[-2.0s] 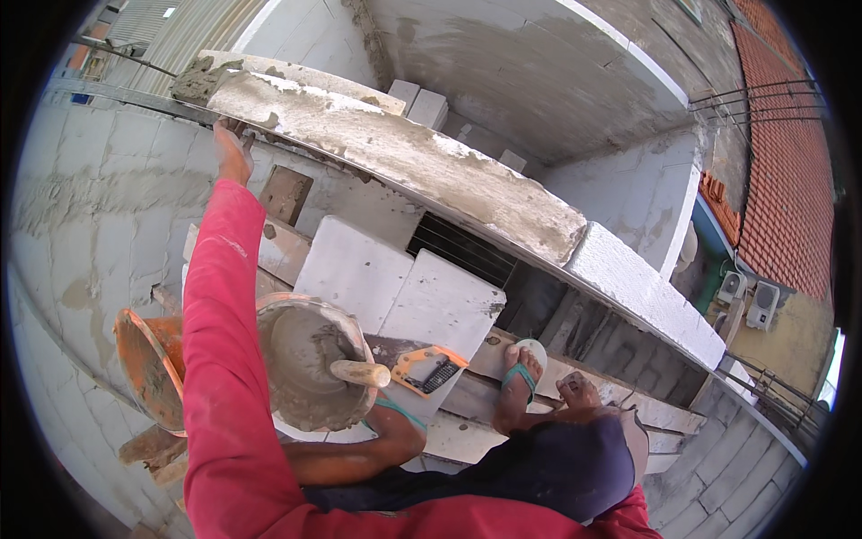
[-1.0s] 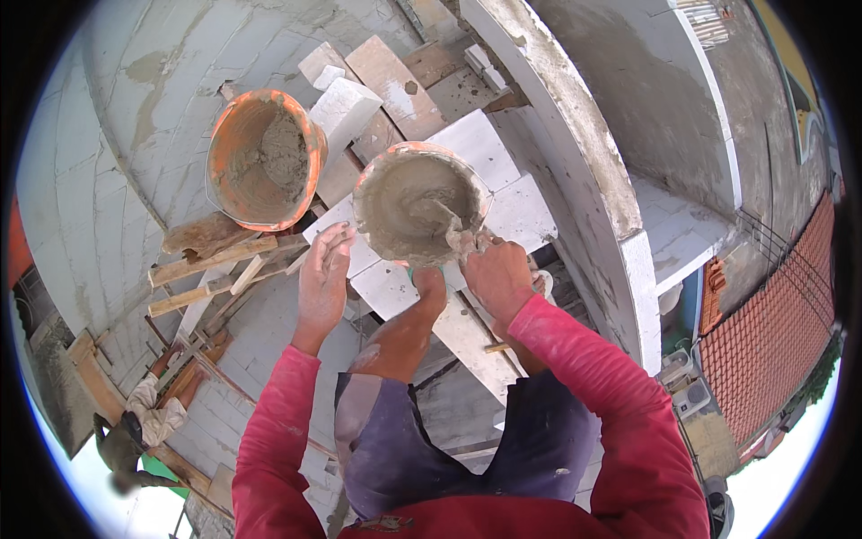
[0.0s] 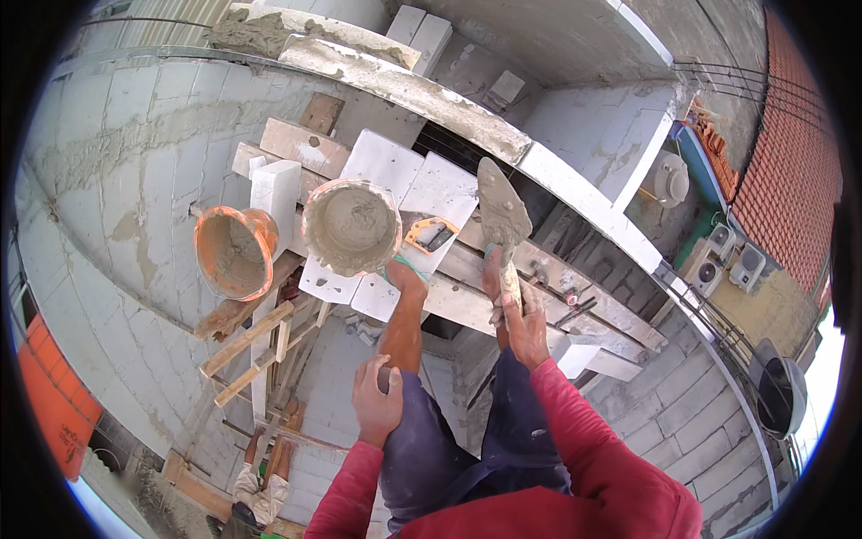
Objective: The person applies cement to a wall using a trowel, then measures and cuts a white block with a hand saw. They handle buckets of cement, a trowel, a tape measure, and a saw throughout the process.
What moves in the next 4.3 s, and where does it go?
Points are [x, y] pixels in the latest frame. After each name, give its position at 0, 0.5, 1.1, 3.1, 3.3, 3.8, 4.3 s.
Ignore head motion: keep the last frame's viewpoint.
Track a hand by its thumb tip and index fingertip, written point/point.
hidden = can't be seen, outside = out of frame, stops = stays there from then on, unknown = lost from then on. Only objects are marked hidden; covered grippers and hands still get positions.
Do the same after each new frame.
cement trowel: [504, 222] [518, 185] [516, 178] [538, 199] [525, 192] [533, 197] [557, 191]
left hand: [394, 373]/[387, 359] [430, 346]/[422, 335] [441, 321]/[433, 314] [417, 315]/[412, 309] [411, 315]/[405, 308] [398, 325]/[391, 317] [382, 360]/[375, 350]
right hand: [504, 294]/[507, 277] [518, 222]/[528, 223] [520, 198]/[533, 203] [527, 205]/[536, 211] [513, 200]/[520, 207] [515, 236]/[531, 227] [542, 242]/[556, 224]

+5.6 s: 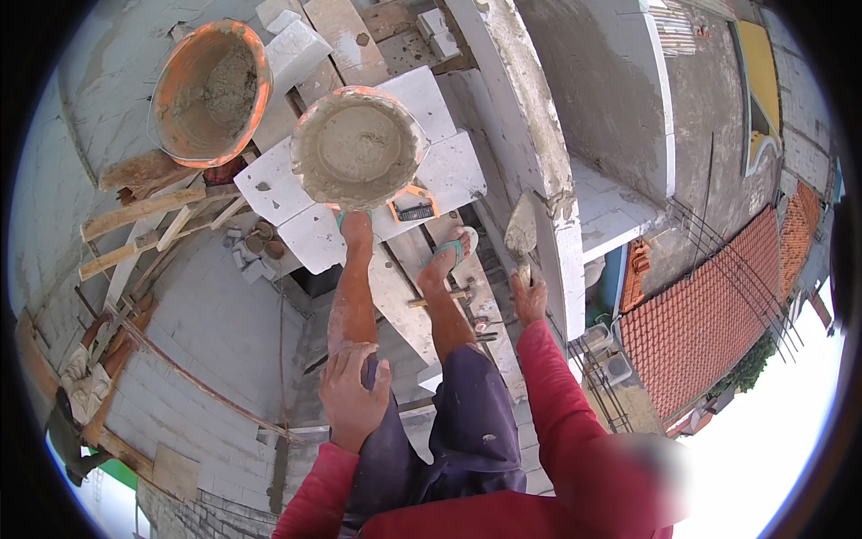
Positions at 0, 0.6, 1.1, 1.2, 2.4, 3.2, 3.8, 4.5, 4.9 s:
cement trowel: [521, 237] [532, 262] [580, 257] [566, 256] [533, 245] [529, 230] [533, 248] [558, 262] [566, 264]
left hand: [384, 365]/[373, 351] [392, 373]/[382, 359] [384, 375]/[373, 361] [386, 374]/[376, 360] [408, 362]/[398, 350] [387, 357]/[377, 346] [387, 362]/[378, 352] [388, 391]/[379, 380] [414, 356]/[412, 346]
right hand: [513, 272]/[520, 274] [525, 302]/[529, 303] [552, 287]/[558, 284] [543, 283]/[543, 283] [520, 277]/[528, 273] [512, 266]/[526, 255] [513, 284]/[529, 272] [540, 296]/[551, 288] [546, 298]/[559, 290]

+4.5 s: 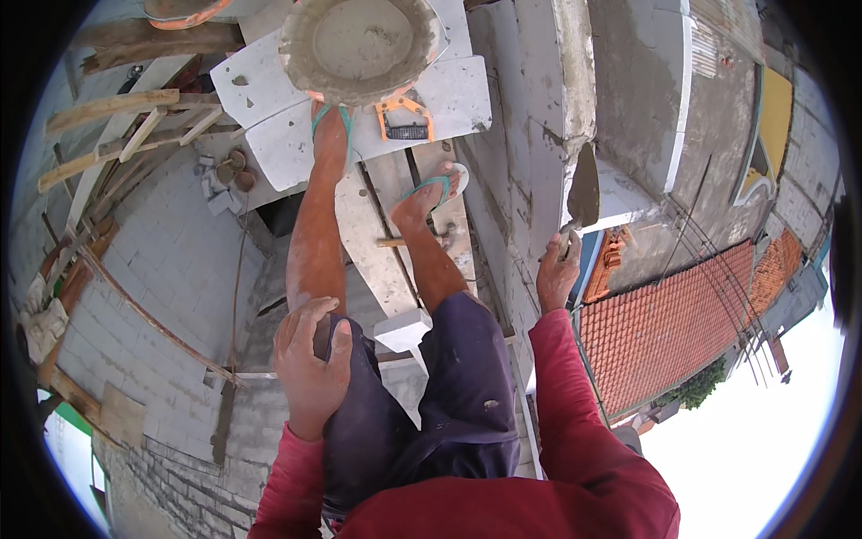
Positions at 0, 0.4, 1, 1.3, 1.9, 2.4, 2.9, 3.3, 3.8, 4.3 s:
cement trowel: [582, 197] [589, 202] [578, 211] [533, 199] [551, 176] [566, 165] [531, 163] [521, 173] [384, 70] [359, 67]
left hand: [344, 324]/[331, 304] [389, 276]/[387, 264] [536, 114]/[528, 116] [570, 82]/[559, 83] [593, 101]/[585, 100] [592, 100]/[587, 97] [591, 101]/[586, 98] [570, 94]/[562, 93] [513, 219]/[527, 202] [472, 228]/[484, 217]
right hand: [556, 233]/[566, 229] [561, 239]/[575, 232] [543, 236]/[559, 236] [519, 219]/[533, 217] [526, 196]/[537, 194] [540, 197]/[543, 192] [511, 189]/[525, 186] [502, 202]/[514, 198] [436, 78]/[427, 65] [404, 88]/[406, 70]

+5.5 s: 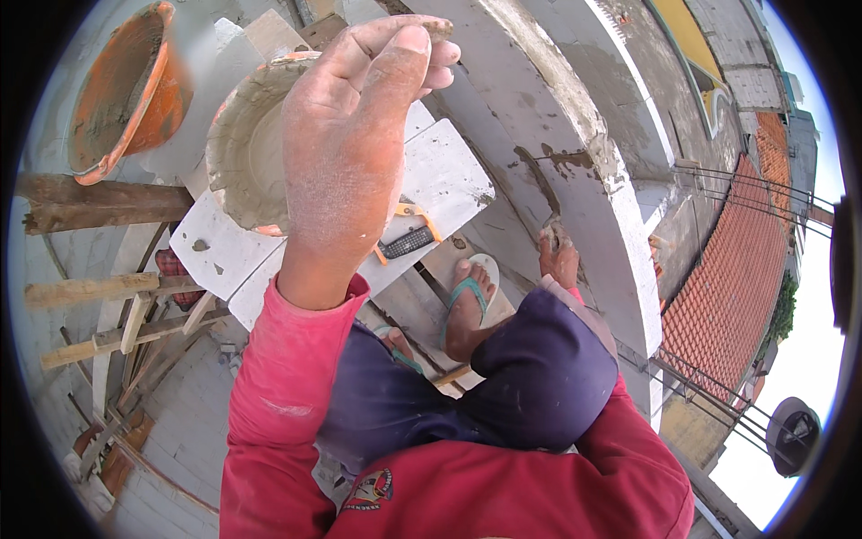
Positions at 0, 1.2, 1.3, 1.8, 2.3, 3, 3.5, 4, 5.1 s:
cement trowel: [541, 191] [538, 208] [544, 227] [280, 187] [326, 166] [539, 207] [560, 218] [544, 234] [533, 194]
left hand: [400, 37]/[423, 31] [355, 79]/[389, 66] [435, 149]/[457, 130] [581, 386]/[584, 376] [568, 425]/[566, 408] [554, 403]/[565, 376] [553, 390]/[562, 365] [550, 375]/[554, 356] [545, 351]/[543, 336]
right hand: [540, 236]/[550, 227] [537, 254]/[545, 250] [530, 265]/[535, 259] [331, 146]/[305, 141] [385, 200]/[385, 172] [540, 231]/[548, 221] [544, 228]/[553, 220] [555, 245]/[564, 235] [542, 231]/[556, 222]

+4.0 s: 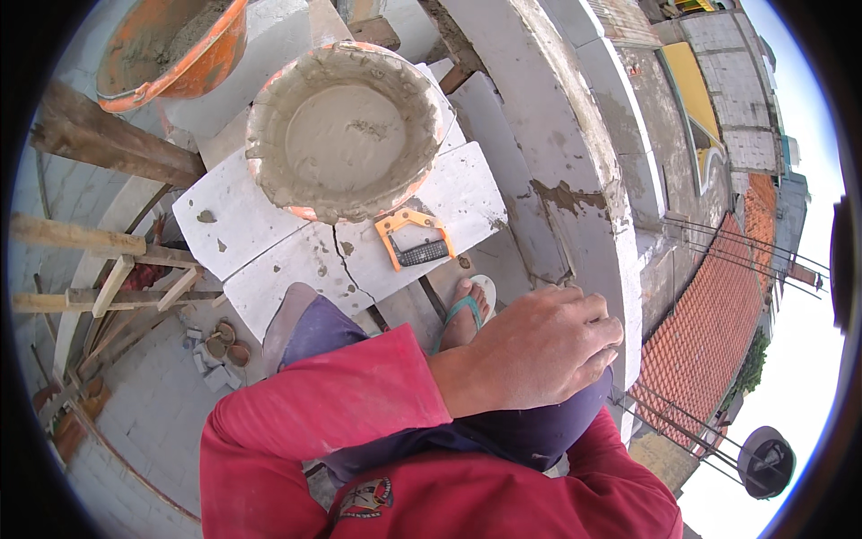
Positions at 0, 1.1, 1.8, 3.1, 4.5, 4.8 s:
cement trowel: [562, 256] [553, 220] [596, 225] [124, 36] [487, 109] [493, 118]
orange bucket of thick mortar: [172, 49] [172, 49] [172, 49] [158, 37] [171, 47] [175, 51]
left hand: [608, 357]/[610, 341] [600, 339]/[598, 327] [292, 112]/[299, 95] [89, 111]/[97, 105] [121, 87]/[124, 87] [125, 89]/[127, 89]
right hand: [572, 267]/[578, 260] [557, 254]/[569, 248] [585, 281]/[598, 271] [138, 11]/outside [500, 134]/[508, 138] [497, 156]/[511, 151]

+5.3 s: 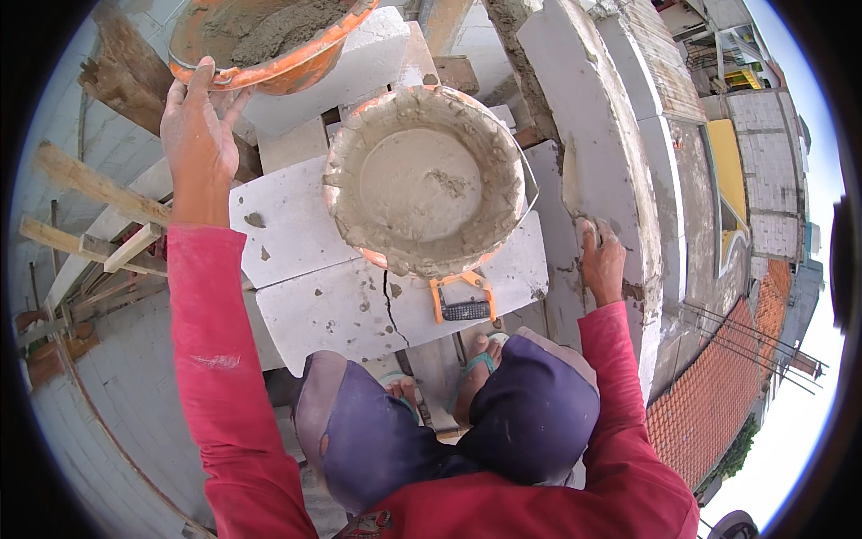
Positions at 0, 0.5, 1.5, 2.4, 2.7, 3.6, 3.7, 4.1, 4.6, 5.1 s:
cement trowel: [572, 193] outside [559, 192] [567, 202] [561, 188] [364, 49] [365, 38] [546, 40] [548, 168] [549, 173]
orange bucket of thick mortar: [271, 38] [287, 21] [276, 28] [272, 37] [272, 30] [329, 5] outside [271, 22] [278, 28] [282, 35]
left hand: [208, 66]/[205, 67] [215, 76]/[189, 60] [211, 74]/[199, 70] [210, 73]/[202, 70] [212, 68]/[202, 64] [286, 58]/[238, 30] [278, 42]/[231, 19] [203, 68]/[194, 65] [215, 67]/[207, 65] [224, 66]/[214, 63]
right hand: [583, 221]/[591, 218] outside [588, 231]/[582, 231] [569, 241]/[581, 236] [584, 221]/[581, 225] [415, 63]/[438, 39] [425, 59]/[444, 40] [573, 97]/[583, 88] [578, 194]/[573, 203] [555, 201]/[564, 198]

